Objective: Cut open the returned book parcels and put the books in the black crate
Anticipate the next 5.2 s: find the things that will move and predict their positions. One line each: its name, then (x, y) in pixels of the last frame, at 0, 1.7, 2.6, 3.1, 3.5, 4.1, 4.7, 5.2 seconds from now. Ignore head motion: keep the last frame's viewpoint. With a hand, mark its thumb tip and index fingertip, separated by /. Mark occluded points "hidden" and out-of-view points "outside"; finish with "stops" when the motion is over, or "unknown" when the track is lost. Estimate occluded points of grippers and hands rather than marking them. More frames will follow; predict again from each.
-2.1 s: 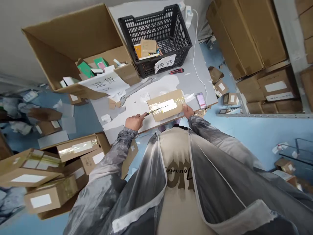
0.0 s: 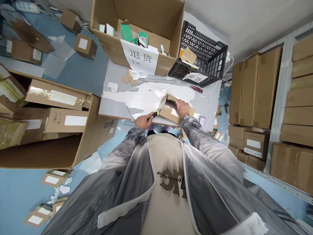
small taped cardboard parcel: (174, 110) (176, 110) (180, 107) (179, 107) (179, 98) (177, 94) (176, 94) (173, 98)
black and yellow utility knife: (155, 115) hidden (150, 111) (158, 113) (160, 116) (155, 106) (157, 99) (157, 108)
right hand: (176, 102)/(177, 100) (174, 122)/(181, 113) (176, 109)/(177, 115) (168, 113)/(177, 115) (170, 102)/(170, 103) (163, 97)/(162, 83) (164, 92)/(165, 83) (170, 87)/(170, 89)

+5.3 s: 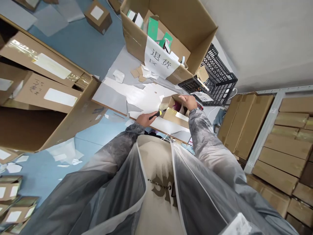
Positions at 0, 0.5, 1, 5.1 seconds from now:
small taped cardboard parcel: (177, 110) (178, 111) (179, 110) (172, 118)
black and yellow utility knife: (157, 114) (157, 112) (158, 109) (147, 114)
right hand: (178, 97)/(179, 99) (168, 111)/(173, 109) (171, 117)/(176, 109) (178, 133)/(179, 129)

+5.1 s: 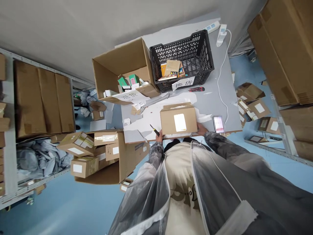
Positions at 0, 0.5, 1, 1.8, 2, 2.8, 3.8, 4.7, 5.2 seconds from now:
small taped cardboard parcel: (179, 120) (178, 118) (179, 112) (179, 105) (178, 105) (176, 108) (179, 108) (176, 110) (175, 111)
black and yellow utility knife: (156, 131) (157, 130) (157, 118) (183, 108) (186, 106) (155, 113) (156, 117) (160, 126) (157, 124)
left hand: (164, 129)/(165, 130) (166, 129)/(161, 132) (164, 117)/(162, 121) (182, 111)/(181, 107) (183, 108)/(181, 105) (155, 115)/(153, 114) (155, 121)/(155, 116) (159, 130)/(160, 124) (156, 128)/(156, 122)
right hand: (193, 130)/(193, 125) (189, 126)/(194, 125) (191, 110)/(197, 114) (192, 110)/(190, 111) (191, 110)/(190, 111) (194, 107)/(191, 112) (173, 111)/(173, 101) (175, 101)/(177, 98) (173, 98)/(181, 100)

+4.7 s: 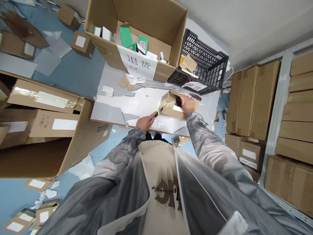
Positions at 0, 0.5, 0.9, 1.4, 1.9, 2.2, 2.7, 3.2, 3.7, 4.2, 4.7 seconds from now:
small taped cardboard parcel: (176, 106) (175, 107) (174, 106) (172, 106) (171, 105) (171, 106) (169, 111) (168, 111) (174, 114) (172, 111) (171, 116)
black and yellow utility knife: (155, 116) (152, 112) (157, 100) (152, 114) (152, 112) (152, 110) (153, 114) (151, 123) (153, 117) (153, 121) (139, 110)
left hand: (153, 119)/(154, 112) (151, 116)/(152, 109) (154, 105)/(153, 98) (151, 118)/(149, 111) (150, 115)/(150, 110) (150, 113)/(151, 107) (150, 117)/(152, 111) (151, 126)/(152, 119) (152, 120)/(152, 113) (152, 124)/(153, 118) (139, 119)/(136, 110)

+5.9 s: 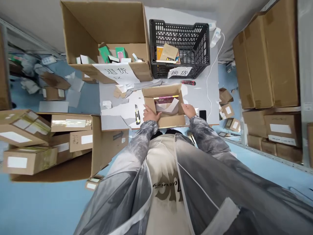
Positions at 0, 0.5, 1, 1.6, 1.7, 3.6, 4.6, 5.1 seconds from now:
small taped cardboard parcel: (164, 106) (164, 111) (160, 106) (160, 105) (161, 104) (163, 108) (160, 104) (158, 102)
white foam wrapping sheet: (169, 107) (169, 107) (169, 107) (171, 106) (169, 107) (187, 91) (185, 96) (185, 96)
pink book: (165, 100) (165, 100) (165, 100) (165, 100) (165, 100) (161, 100) (157, 102) (155, 103)
left hand: (158, 112)/(143, 104) (158, 116)/(142, 106) (148, 114)/(145, 110) (168, 114)/(164, 108) (167, 115)/(164, 110) (160, 109)/(160, 107) unknown
right hand: (182, 104)/(181, 111) (179, 103)/(182, 113) (178, 105)/(176, 108) (178, 108)/(181, 101) (179, 108)/(182, 100) (193, 89)/(191, 90) unknown

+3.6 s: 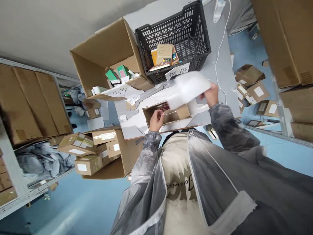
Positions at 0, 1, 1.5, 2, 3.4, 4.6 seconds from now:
small taped cardboard parcel: (167, 114) (164, 110) (162, 108) (157, 110) (149, 112) (154, 105)
pink book: (164, 106) (161, 108) (160, 109) (153, 115) (150, 99) (141, 100)

